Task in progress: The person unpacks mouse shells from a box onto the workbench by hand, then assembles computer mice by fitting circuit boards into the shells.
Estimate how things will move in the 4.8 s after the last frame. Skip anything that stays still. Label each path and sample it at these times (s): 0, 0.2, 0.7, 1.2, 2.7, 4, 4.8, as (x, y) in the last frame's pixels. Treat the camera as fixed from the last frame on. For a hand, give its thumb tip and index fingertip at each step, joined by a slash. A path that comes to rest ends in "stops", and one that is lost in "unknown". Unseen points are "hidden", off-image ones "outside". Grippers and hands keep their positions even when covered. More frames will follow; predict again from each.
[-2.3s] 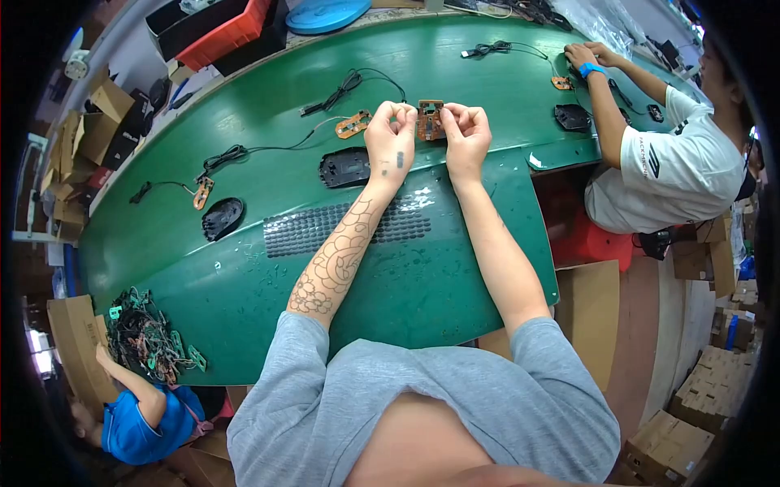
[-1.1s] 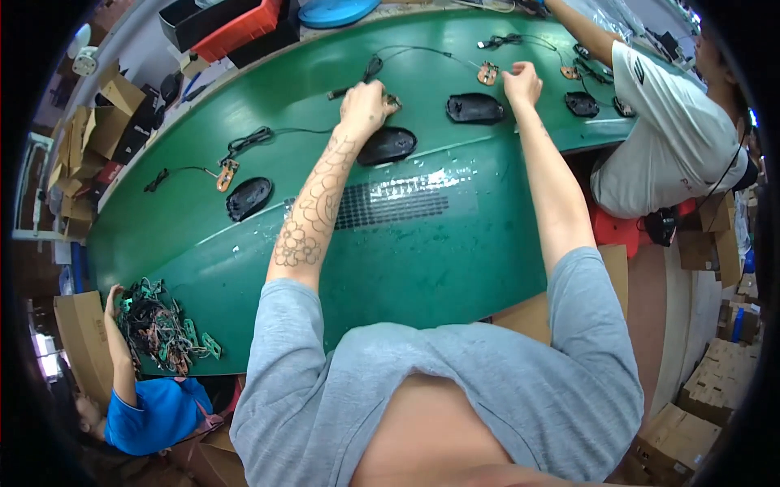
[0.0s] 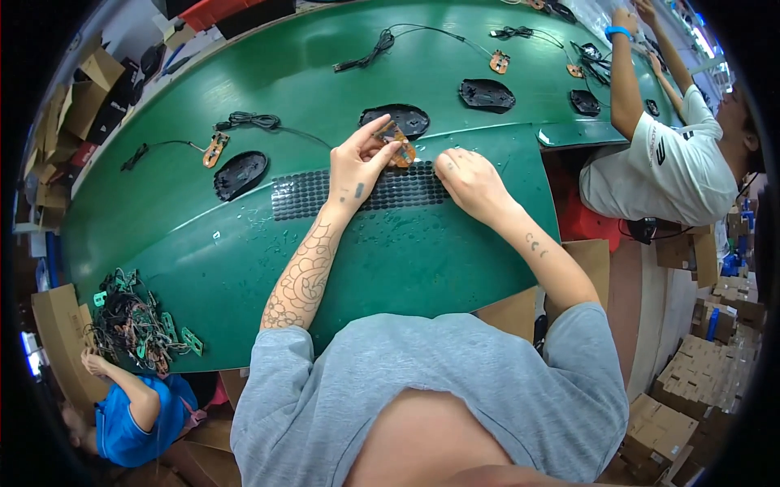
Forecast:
orange mouse circuit board with cable: (397, 146) (402, 150) (399, 159) (397, 163) hidden (386, 138) outside
left hand: (396, 148)/(390, 124) (396, 152)/(393, 125) (396, 161)/(400, 132) (393, 167)/(399, 138) (393, 192)/(389, 190) (371, 125)/(360, 135) outside
right hand: (439, 174)/(443, 168) (437, 175)/(443, 174) (419, 147)/(439, 148) (410, 156)/(432, 155) unknown

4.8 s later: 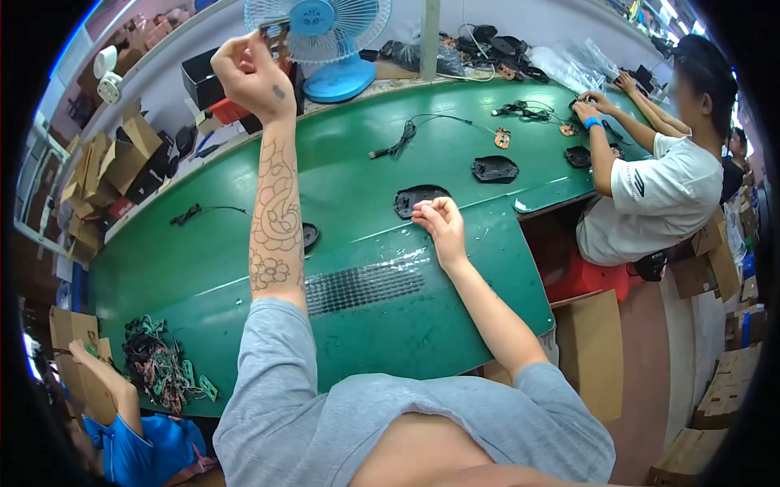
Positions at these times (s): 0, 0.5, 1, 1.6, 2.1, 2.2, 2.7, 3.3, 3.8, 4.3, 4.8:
orange mouse circuit board with cable: (275, 43) (383, 183) (414, 188) stops
bunch of black mouse shells: hidden hidden hidden (542, 397) (542, 397) (537, 397) (528, 396) (520, 404) (547, 400) (537, 400) (519, 405)
left hand: (277, 36)/(268, 42) (376, 176)/(383, 167) (344, 345)/(355, 320) (482, 412)/(505, 409) (476, 414)/(473, 408) (477, 415)/(474, 409) stops
right hand: (427, 208)/(431, 208) (413, 208)/(413, 208) (405, 219)/(411, 215) (507, 405)/(501, 410) (513, 416)/(530, 407) (513, 407)/(532, 396) (510, 404)/(529, 395) (505, 405)/(525, 403) (535, 404)/(550, 397) (527, 401)/(550, 392) (506, 416)/(524, 398)

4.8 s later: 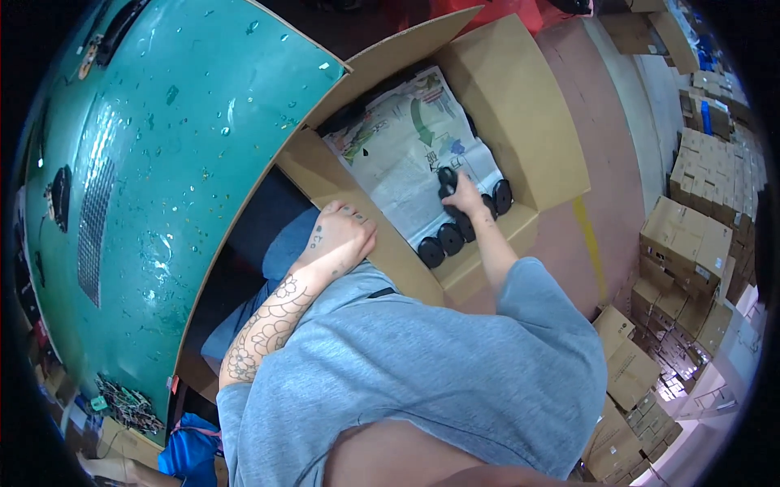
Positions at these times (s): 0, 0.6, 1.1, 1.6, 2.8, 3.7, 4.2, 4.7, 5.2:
bunch of black mouse shells: (450, 186) (487, 81) (99, 354) (115, 370) stops
bunch of black mouse shells: (439, 246) hidden hidden hidden (436, 242) (431, 245) (433, 245) (430, 243) (421, 233)
left hand: (371, 237)/(364, 234) (271, 401)/(276, 399) unknown
right hand: (441, 204)/(455, 174) (497, 102)/(496, 70) (97, 360)/(90, 330) (92, 349)/(64, 323) (421, 251)/(435, 240) (422, 255)/(441, 242) (419, 255)/(442, 247) (420, 256)/(441, 251) (422, 246)/(431, 236)

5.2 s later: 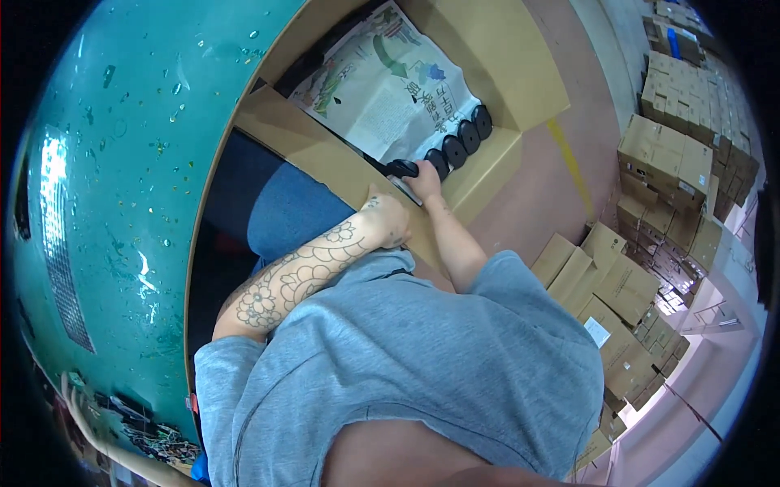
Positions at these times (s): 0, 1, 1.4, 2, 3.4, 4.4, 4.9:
bunch of black mouse shells: (403, 169) (420, 164) (446, 158) (430, 140) (103, 371) (127, 393) (127, 393)
left hand: (408, 234)/(390, 224) (405, 236)/(390, 225) (404, 234)/(390, 223) (403, 235)/(392, 224) (178, 356)/(166, 358) (171, 366)/(161, 360) (233, 311)/(225, 302)
right hand: (407, 183)/(415, 172) (407, 174)/(427, 163) (440, 166)/(459, 151) (415, 157)/(444, 140) (110, 349)/(74, 301) (291, 102)/(273, 88) (404, 177)/(398, 177)

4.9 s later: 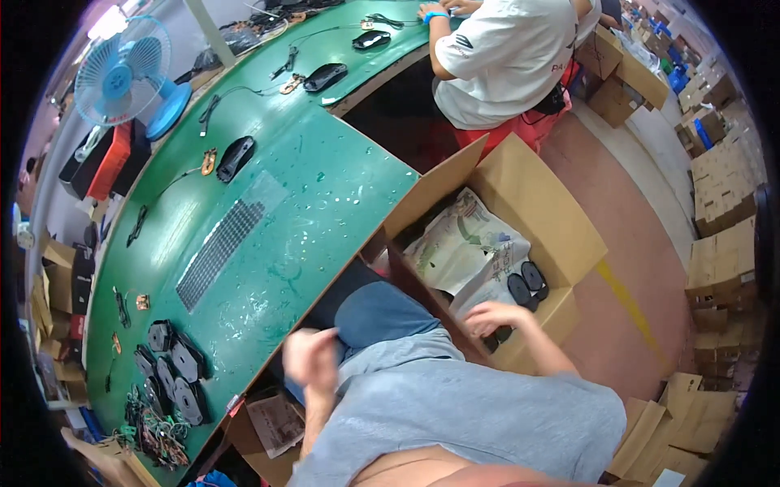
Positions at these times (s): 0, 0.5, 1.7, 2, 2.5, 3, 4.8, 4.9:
bunch of black mouse shells: (526, 285) (526, 285) (536, 296) (534, 287) (522, 279) (518, 284) (191, 357) (185, 357)
left hand: (328, 347)/(329, 332) (438, 319)/(428, 318) (438, 317)/(432, 313) (434, 319)/(431, 311) (433, 316)/(427, 312) (441, 322)/(434, 319) (309, 328)/(316, 317) (310, 326)/(316, 316)
right hand: (472, 319)/(469, 321) (508, 308)/(523, 300) (524, 317)/(531, 317) (530, 305)/(539, 302) (503, 299)/(512, 295) (503, 292)/(517, 279) (214, 331)/(187, 328) (215, 331)/(189, 329)

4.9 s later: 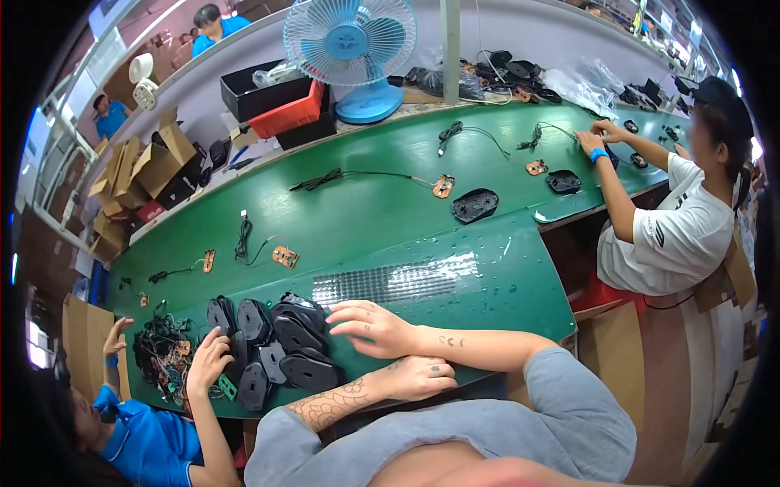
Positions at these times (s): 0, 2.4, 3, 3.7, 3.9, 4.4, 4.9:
left hand: (441, 384)/(454, 380) (361, 382)/(377, 366) (440, 392)/(453, 376) (439, 394)/(451, 378) (436, 396)/(448, 379) (441, 388)/(450, 375) (433, 377)/(447, 374)
right hand: (348, 338)/(329, 324) (499, 99)/(503, 99) (490, 100)/(501, 103) (508, 98)/(517, 99) (490, 94)/(498, 90) (512, 91)/(507, 90) (450, 243)/(443, 237)

